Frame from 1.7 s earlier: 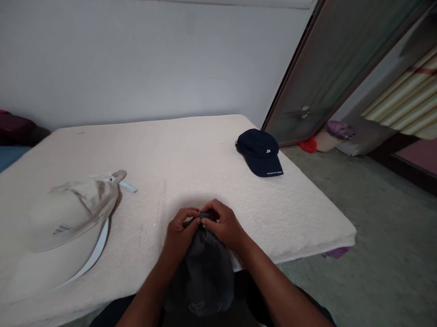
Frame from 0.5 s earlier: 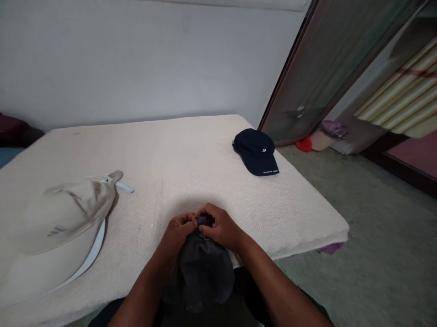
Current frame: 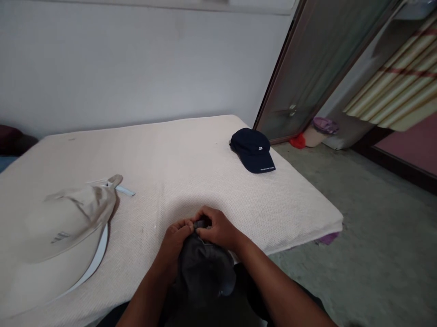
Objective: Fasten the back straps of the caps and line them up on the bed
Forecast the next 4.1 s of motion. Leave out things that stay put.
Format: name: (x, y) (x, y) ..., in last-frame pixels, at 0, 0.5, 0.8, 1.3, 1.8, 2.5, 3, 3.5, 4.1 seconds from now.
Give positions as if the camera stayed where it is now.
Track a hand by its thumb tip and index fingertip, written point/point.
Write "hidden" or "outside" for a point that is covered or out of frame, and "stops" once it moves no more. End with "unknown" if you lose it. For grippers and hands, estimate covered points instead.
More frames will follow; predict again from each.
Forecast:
gray denim cap: (206, 269) (203, 269) (210, 269) (216, 276) (223, 277) (233, 277) (237, 280) (231, 276) (221, 270)
left hand: (196, 228)/(192, 231) (181, 232)/(179, 233) (187, 233)/(187, 234) (206, 230)/(205, 235) (204, 234)/(205, 238) (209, 240)/(219, 235) (213, 245)/(217, 233) (212, 235)/(212, 238) (194, 230)/(193, 233)
right hand: (200, 231)/(196, 224) (196, 229)/(195, 219) (205, 232)/(203, 221) (213, 237)/(207, 227) (221, 228)/(217, 222) (232, 220)/(228, 216) (233, 221)/(229, 217) (226, 218)/(223, 214) (222, 211)/(223, 217)

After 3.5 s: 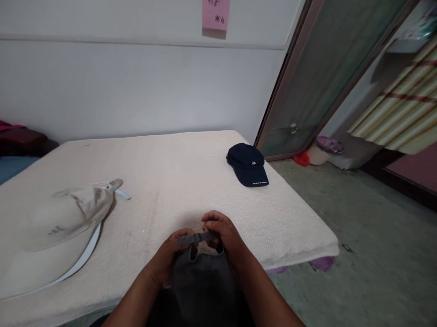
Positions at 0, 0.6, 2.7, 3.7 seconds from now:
gray denim cap: (203, 284) (197, 275) (169, 225) (216, 173)
left hand: (190, 240)/(190, 243) (173, 232)/(172, 235) unknown
right hand: (207, 225)/(205, 221) (202, 218)/(204, 224) (209, 223)/(206, 219) (227, 187)/(233, 188)

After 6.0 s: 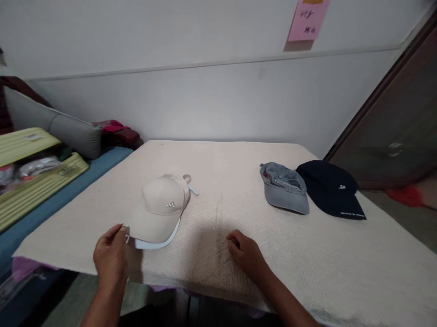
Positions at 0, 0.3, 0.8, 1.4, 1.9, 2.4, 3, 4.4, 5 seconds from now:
beige cap: (160, 208) (163, 203) (216, 214) (224, 264) (238, 283) (240, 296) (243, 301) (243, 312) (244, 316)
left hand: (128, 228)/(121, 225) (141, 223)/(133, 227) (207, 248)/(208, 229) (196, 223)/(205, 216) (222, 267)/(229, 251) unknown
right hand: (232, 243)/(228, 243) (233, 243)/(228, 242) (249, 219)/(241, 226) (265, 278)/(252, 258) (275, 250)/(263, 240) (273, 231)/(267, 230) (269, 237)/(262, 236) (247, 252)/(250, 260) (246, 257)/(248, 263)

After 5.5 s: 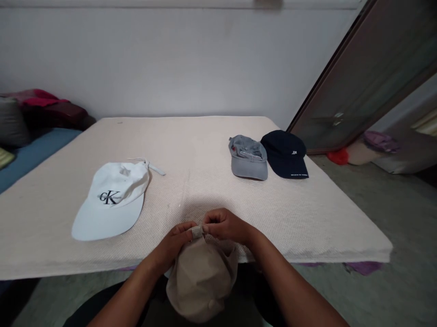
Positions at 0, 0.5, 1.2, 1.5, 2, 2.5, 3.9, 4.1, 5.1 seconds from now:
beige cap: (202, 275) (202, 274) (204, 268) (206, 269) (204, 273) (204, 273) (214, 269) (214, 268) (213, 254)
left hand: (199, 230)/(200, 232) (200, 229)/(202, 230) (189, 221)/(196, 222) (191, 220)/(197, 224) (202, 228)/(204, 229) (205, 229)/(206, 231) (205, 220)/(212, 226) (206, 217)/(215, 228) (193, 207)/(199, 214)
right hand: (204, 229)/(206, 232) (202, 227)/(201, 226) (210, 222)/(210, 224) (211, 219)/(214, 226) (202, 225)/(196, 220) (201, 225)/(198, 223) (212, 225)/(209, 219) (211, 224)/(208, 220) (214, 218)/(210, 220)

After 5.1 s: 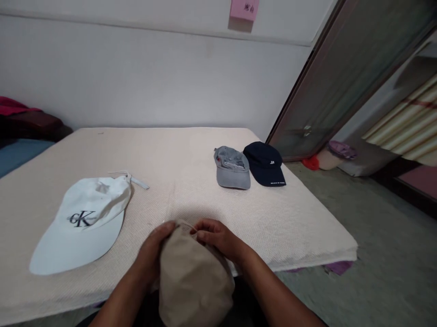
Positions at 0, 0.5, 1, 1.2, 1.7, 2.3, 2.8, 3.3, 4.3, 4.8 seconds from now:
beige cap: (195, 275) (199, 242) (171, 212) (170, 208) (189, 163) (200, 162) (196, 165) stops
white CK cap: (84, 221) (84, 221) (84, 221) (84, 221) (84, 221) (84, 221) (84, 221) (84, 221) (72, 214) (140, 209)
left hand: (176, 224)/(183, 231) (172, 214)/(186, 214) unknown
right hand: (197, 235)/(194, 236) (225, 202)/(222, 203) (207, 219)/(199, 217) (203, 225)/(196, 223) (203, 183)/(204, 182) (211, 178)/(212, 180) (206, 181)/(209, 181) (185, 210)/(186, 206) (170, 233)/(167, 229) (182, 206)/(172, 214)

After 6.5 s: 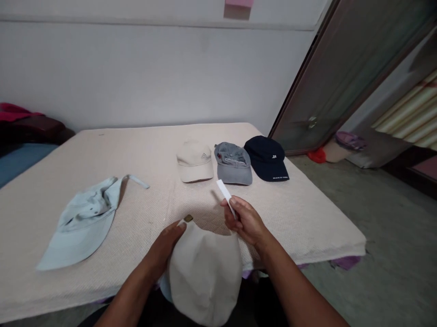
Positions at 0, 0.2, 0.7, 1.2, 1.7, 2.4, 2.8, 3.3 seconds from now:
white CK cap: (205, 272) (207, 275) (203, 279) (203, 281) (203, 282) (202, 285) stops
left hand: (187, 227)/(194, 231) (190, 232)/(196, 228) (189, 234)/(192, 232) (194, 230)/(196, 229) (193, 231)/(195, 233) (195, 234)/(194, 242) (198, 237)/(199, 243) (198, 239)/(199, 248)
right hand: (231, 200)/(223, 205) (217, 215)/(214, 223) (211, 229)/(211, 236) (208, 229)/(209, 240) (206, 233)/(209, 239) (205, 238)/(208, 242) stops

